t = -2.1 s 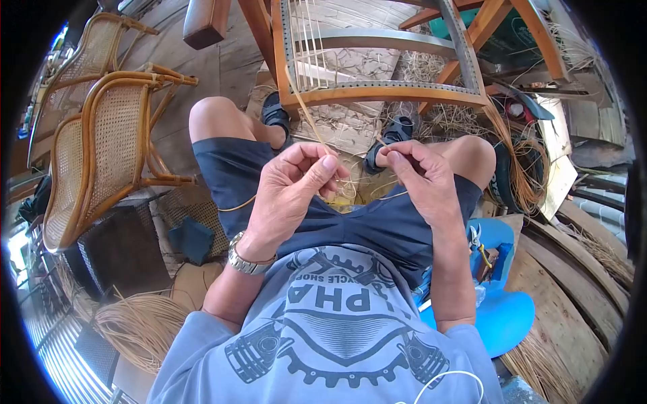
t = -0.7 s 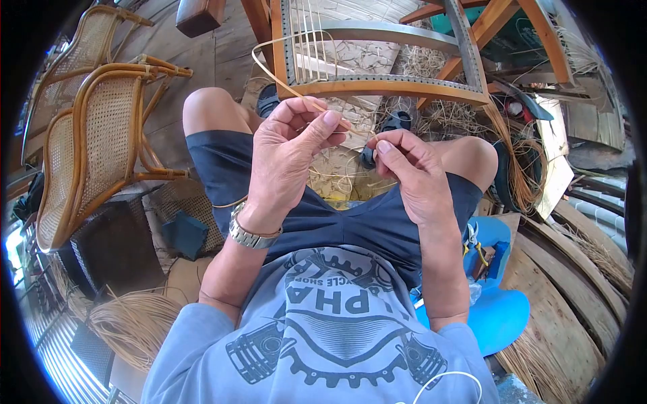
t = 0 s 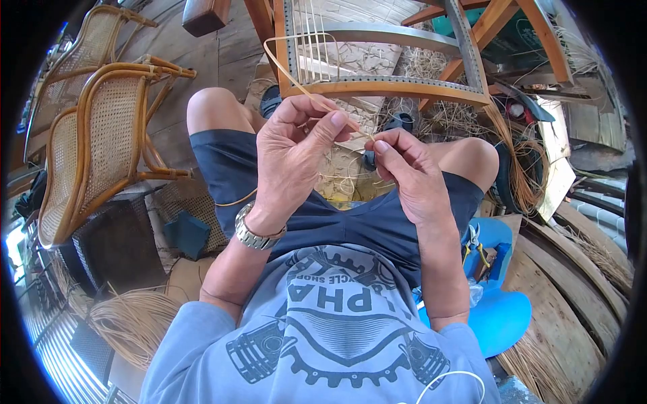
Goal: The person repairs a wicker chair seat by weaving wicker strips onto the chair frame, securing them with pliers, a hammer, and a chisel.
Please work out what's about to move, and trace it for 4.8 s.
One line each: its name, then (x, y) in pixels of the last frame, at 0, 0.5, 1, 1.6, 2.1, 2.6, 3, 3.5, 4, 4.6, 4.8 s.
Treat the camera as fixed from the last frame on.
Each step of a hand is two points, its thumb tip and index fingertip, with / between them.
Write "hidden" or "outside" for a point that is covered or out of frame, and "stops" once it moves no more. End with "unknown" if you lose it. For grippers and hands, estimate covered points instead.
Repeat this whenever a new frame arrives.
short pale wicker strip: (286, 73) (319, 82) (304, 88) (302, 100) (318, 101) (345, 105) (340, 113) (340, 112) (303, 105) (338, 123) (345, 135)
long tan wicker strip: (239, 201) (243, 198) (246, 197) (254, 192) (247, 196) (247, 197) (262, 188) (264, 186) (258, 190) (263, 188) (263, 194)
left hand: (342, 119)/(336, 110) (342, 119)/(345, 114) (340, 129)/(341, 126) (345, 136)/(347, 139) (338, 130)/(342, 135) (329, 127)/(341, 131) (361, 181)/(361, 171) (349, 176)/(347, 166) (343, 155)/(342, 153) (368, 199)/(365, 193) (377, 214)/(380, 209)
right hand: (379, 142)/(368, 145) (372, 144)/(362, 147) (362, 154)/(357, 156) (375, 165)/(368, 160) (366, 180)/(364, 178) (372, 187)/(369, 186) (367, 181)/(366, 181) (367, 181)/(363, 182) (371, 184)/(368, 181) (372, 213)/(363, 217) (388, 232)/(381, 241)

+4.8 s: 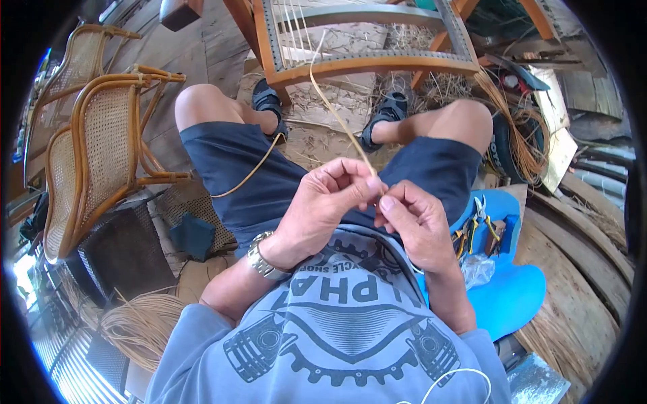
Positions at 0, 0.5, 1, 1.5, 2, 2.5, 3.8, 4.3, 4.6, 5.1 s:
short pale wicker strip: (329, 105) (359, 142) (363, 178) (364, 177) (345, 177) (348, 168) (347, 175) (349, 176) stops
long tan wicker strip: (252, 173) (260, 186) (264, 203) (260, 208) (254, 202) (247, 203) (249, 204) (252, 202) (250, 204) (251, 209)
left hand: (371, 181)/(374, 177) (376, 224)/(381, 222) (373, 259)/(373, 258) (368, 260)/(369, 259) (358, 241)/(363, 244) (352, 239)/(353, 240) (355, 256)/(358, 258) (362, 248)/(361, 247) (359, 247)/(361, 252) (372, 261)/(365, 239)
right hand: (385, 200)/(379, 210) (385, 232)/(383, 241) (383, 274)/(386, 280) (380, 275)/(378, 278) (385, 271)/(379, 271) (364, 269)/(363, 270) (374, 272)/(370, 274) stops

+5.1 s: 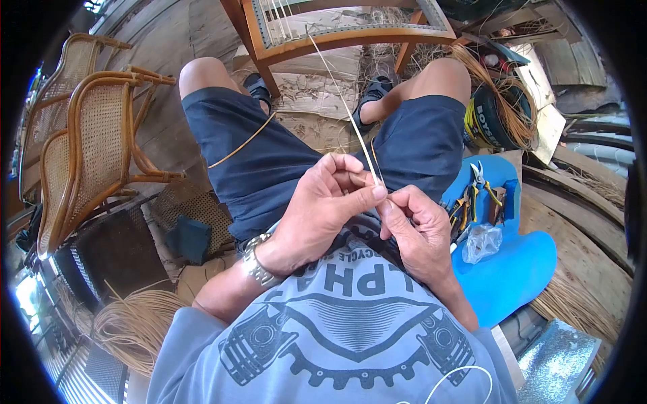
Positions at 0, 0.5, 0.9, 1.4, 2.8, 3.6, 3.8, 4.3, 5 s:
short pale wicker strip: (346, 105) (356, 99) (352, 98) (337, 76) (345, 57) (282, 65) (283, 67) (283, 72) (291, 72)
long tan wicker strip: (245, 144) (242, 145) (243, 139) (262, 116) (247, 115) stops
left hand: (377, 189)/(366, 170) (372, 171)/(369, 169) (361, 160)/(375, 167) (380, 139)/(395, 146) (360, 106)/(365, 115) (353, 103)/(359, 110) (344, 102)/(357, 107) (349, 107)/(357, 112) (355, 112)/(361, 118)
right hand: (384, 202)/(381, 212) (381, 201)/(377, 208) (382, 197)/(379, 201) (387, 163)/(386, 166) (373, 153)/(373, 152) (374, 128)/(378, 110) (375, 124)/(371, 109) (362, 126)/(363, 126) (370, 131)/(360, 128)

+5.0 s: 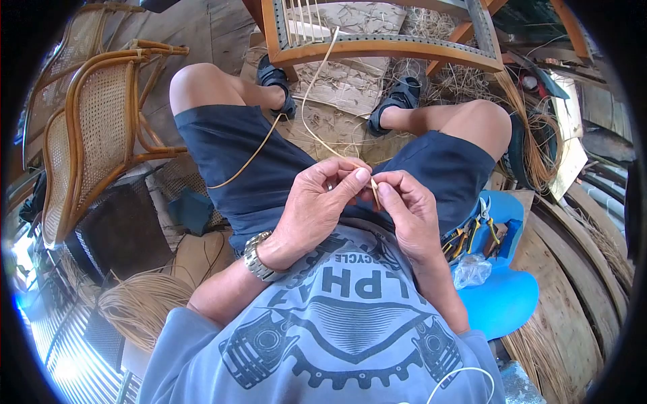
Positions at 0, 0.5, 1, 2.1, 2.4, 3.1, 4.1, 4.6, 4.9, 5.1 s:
short pale wicker strip: (303, 103) (315, 104) (312, 102) (372, 153) (382, 166) (367, 159) (378, 153) (366, 151) stops
long tan wicker strip: (251, 159) (250, 158) (254, 155) (260, 179) (261, 192) (271, 187) (262, 184) (258, 182) stops
left hand: (367, 174)/(373, 174) (359, 189)/(364, 180) (368, 199)/(379, 185) (378, 275)/(382, 273) (382, 268)/(397, 263) (388, 259)/(397, 255) (390, 252)/(387, 246) (384, 247)/(381, 242) stops
right hand: (379, 189)/(370, 183) (380, 182)/(374, 174) (385, 184)/(378, 175) (395, 265)/(396, 263) (406, 264)/(408, 259) (407, 257)/(403, 244) (400, 252)/(402, 248) (398, 248)/(400, 245) stops

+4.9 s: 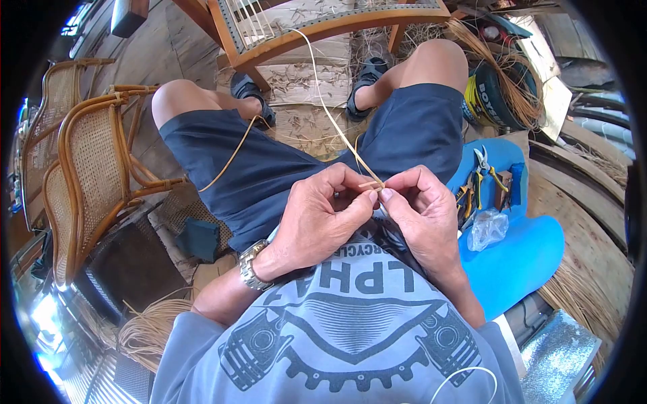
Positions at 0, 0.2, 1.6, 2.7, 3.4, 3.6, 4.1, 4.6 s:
short pale wicker strip: (322, 103) (322, 102) (338, 121) (341, 127) (352, 113) (359, 114) (351, 92) (367, 79)
long tan wicker strip: (229, 159) (230, 159) (229, 169) (233, 172) (240, 162) (241, 161) (394, 198) (399, 197)
left hand: (371, 196)/(371, 192) (371, 194)/(371, 188) (384, 222)/(385, 207) (401, 242)/(397, 244) (402, 257)/(397, 250) (392, 199)/(386, 186) (438, 179)/(428, 177) (450, 179)/(438, 176)
right hand: (386, 193)/(386, 190) (385, 192)/(386, 189) (405, 198)/(403, 201) (410, 212)/(423, 190) (406, 207)/(402, 210) (410, 206)/(407, 210) (428, 196)/(427, 195) (441, 194)/(440, 191)

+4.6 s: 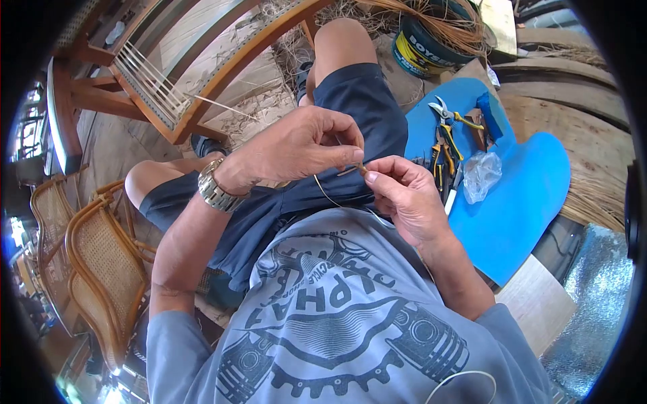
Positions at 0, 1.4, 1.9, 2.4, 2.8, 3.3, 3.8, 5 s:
short pale wicker strip: (243, 114) (262, 105) (266, 108) (268, 109) (241, 99) (254, 120) (246, 120) (245, 112)
long tan wicker strip: (329, 198) (341, 181) (346, 183) (350, 181) (342, 177) (338, 183) (356, 179) (362, 178)
left hand: (364, 158)/(356, 160) (377, 133)/(369, 133) (377, 135)/(368, 130) (373, 149)/(368, 126) (381, 143)/(370, 145) (367, 132)/(361, 139) (351, 156)/(349, 155) (357, 165)/(347, 165)
right hand: (371, 175)/(370, 172) (386, 160)/(385, 157) (385, 162)/(383, 162) (384, 160)/(384, 161) (379, 156)/(377, 157) (377, 151)/(372, 146) (370, 160)/(368, 164) (374, 175)/(375, 177)

